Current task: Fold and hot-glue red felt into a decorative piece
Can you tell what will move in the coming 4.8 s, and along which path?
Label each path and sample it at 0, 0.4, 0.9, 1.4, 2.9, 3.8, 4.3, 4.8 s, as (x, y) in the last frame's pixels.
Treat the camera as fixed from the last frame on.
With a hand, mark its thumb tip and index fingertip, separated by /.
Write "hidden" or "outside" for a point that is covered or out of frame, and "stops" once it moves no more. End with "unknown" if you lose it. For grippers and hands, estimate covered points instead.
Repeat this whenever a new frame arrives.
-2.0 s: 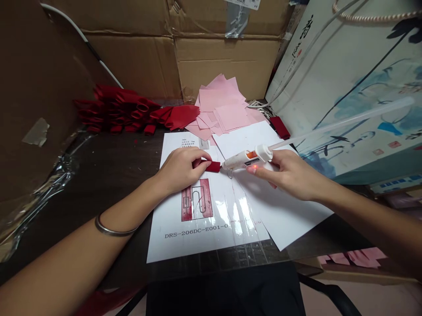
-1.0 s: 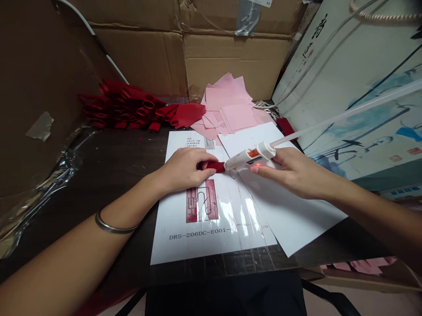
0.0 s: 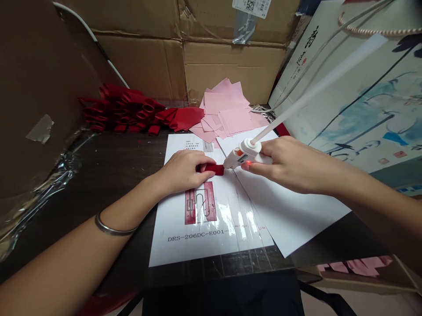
white hot glue gun: (243, 154) (260, 158) (262, 140) stops
folded red felt strip: (211, 169) (211, 169) (213, 170) (224, 160) (238, 176) (237, 180) (236, 178) (237, 176)
left hand: (212, 173)/(217, 169) (213, 173)/(217, 166) (215, 175)/(218, 167) (222, 167)/(232, 157) (228, 179)/(245, 175) (227, 177)/(240, 180) (228, 177)/(239, 177) (232, 177)/(241, 176)
right hand: (242, 164)/(266, 172) (258, 169)/(280, 183) (259, 148)/(262, 158) (261, 183)/(262, 170) (250, 177)/(242, 174) (248, 178)/(244, 181) (246, 177)/(242, 179) (245, 176)/(243, 177)

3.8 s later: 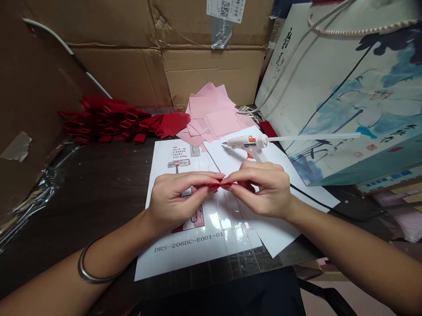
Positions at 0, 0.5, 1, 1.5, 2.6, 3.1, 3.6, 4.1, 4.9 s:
folded red felt strip: (218, 186) (216, 184) (217, 182) (217, 180) (217, 178) (213, 183) (217, 179) stops
left hand: (208, 184)/(220, 186) (210, 183)/(219, 183) (213, 183)/(220, 182) (213, 183)/(222, 183) (211, 181)/(220, 177) (210, 182)/(219, 184) (212, 182)/(221, 179) (211, 180)/(224, 175) (208, 175)/(220, 171)
right hand: (229, 183)/(223, 186) (227, 182)/(222, 184) (226, 181)/(222, 183) (227, 182)/(221, 184) (226, 180)/(220, 182) (225, 182)/(218, 185) (224, 181)/(220, 181) (225, 179)/(221, 179) (216, 184)/(223, 178)

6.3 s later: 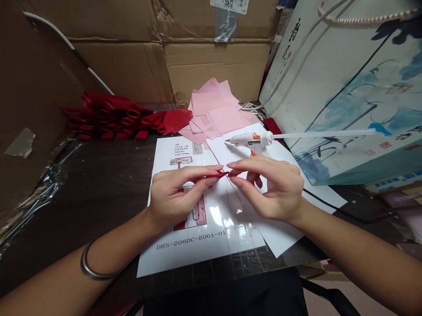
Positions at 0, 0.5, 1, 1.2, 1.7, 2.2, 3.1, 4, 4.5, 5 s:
white hot glue gun: (251, 140) (251, 140) (251, 140) (251, 140) (251, 140) (251, 140) (251, 140) (255, 136) (279, 158) (274, 163)
folded red felt strip: (219, 176) (221, 176) (221, 183) (220, 181) (219, 169) (208, 146) (213, 161) (209, 159) (200, 152) (194, 153)
left hand: (213, 179)/(222, 176) (213, 180)/(225, 178) (217, 189)/(225, 181) (213, 183)/(222, 181) (210, 179)/(216, 169) (217, 173)/(218, 177) (212, 168)/(221, 162) (211, 167)/(214, 160) (206, 160)/(205, 152) (208, 160)/(205, 160)
right hand: (235, 177)/(229, 173) (232, 178)/(226, 184) (234, 180)/(227, 184) (233, 181)/(226, 186) (237, 176)/(227, 180) (230, 173)/(222, 160) (236, 158)/(244, 178) (252, 145)/(258, 157) (265, 171)/(269, 179) (259, 175)/(257, 179)

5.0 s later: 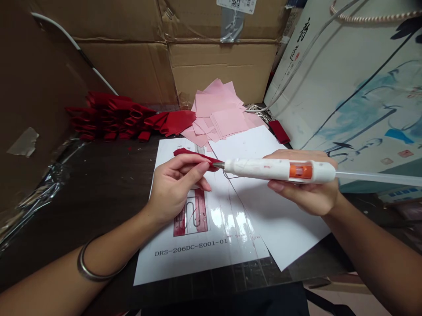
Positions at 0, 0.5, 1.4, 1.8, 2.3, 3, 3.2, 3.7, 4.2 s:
white hot glue gun: (282, 170) (277, 185) (280, 185) (283, 142) (272, 141) (255, 143) stops
folded red felt strip: (196, 157) (194, 155) (191, 151) (192, 149) (188, 147) (197, 154) (202, 158) (199, 155) (206, 160)
left hand: (211, 165)/(208, 164) (209, 168)/(207, 165) (205, 166)/(205, 162) (202, 163)/(200, 160) (207, 161)/(201, 157) (211, 170)/(208, 159) (213, 171)/(209, 163) (216, 180)/(220, 168) (216, 187)/(228, 174)
right hand: (265, 183)/(262, 187) (263, 190)/(252, 181) (271, 190)/(259, 182) (268, 156)/(265, 164) (260, 151)/(265, 166) (250, 149)/(252, 163) (251, 156)/(254, 161) (239, 178)/(231, 187) (228, 181)/(229, 192)

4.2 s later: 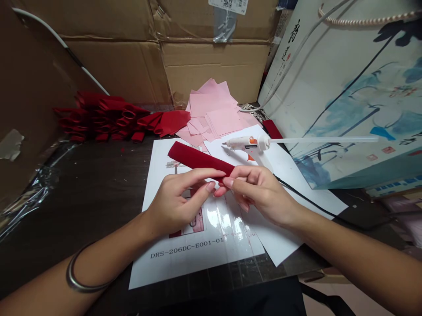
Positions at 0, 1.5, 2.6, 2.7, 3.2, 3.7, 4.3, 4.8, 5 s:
folded red felt strip: (201, 161) (220, 183) (212, 195) (212, 199) (216, 205) (214, 182) (221, 166) (216, 166) (205, 157)
left hand: (211, 186)/(223, 174) (214, 188)/(219, 186) (218, 181)/(212, 185) (218, 183)/(213, 188) (222, 189)/(220, 197) (219, 183)/(218, 195) (211, 168)/(212, 170) (202, 162)/(204, 165) (191, 153)/(193, 156)
right hand: (223, 180)/(224, 192) (230, 185)/(227, 186) (226, 177)/(224, 182) (223, 181)/(223, 187) (222, 180)/(227, 188) (228, 168)/(227, 172) (237, 156)/(237, 162) (236, 160)/(238, 170) (231, 165)/(234, 180)

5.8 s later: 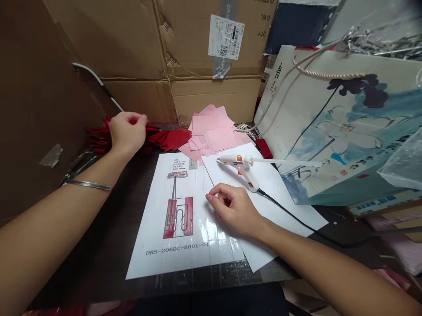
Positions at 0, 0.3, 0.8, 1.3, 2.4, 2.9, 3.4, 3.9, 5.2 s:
red felt square: hidden hidden (182, 135) (180, 138) (210, 175) (204, 180) (205, 189) (202, 187) (208, 188)
left hand: (144, 117)/(145, 120) (178, 134)/(178, 134) (187, 136)/(183, 136) (180, 122)/(178, 124) (201, 175)/(198, 168) (193, 168)/(202, 174) (200, 185)/(201, 164) (195, 182)/(197, 164) (203, 191)/(200, 182)
right hand: (209, 197)/(210, 205) (209, 198)/(210, 204) (209, 194)/(210, 200) (208, 195)/(209, 201) (218, 177)/(211, 175) (224, 191)/(209, 176) (236, 187)/(236, 162) (212, 199)/(203, 191) (215, 198)/(210, 186)

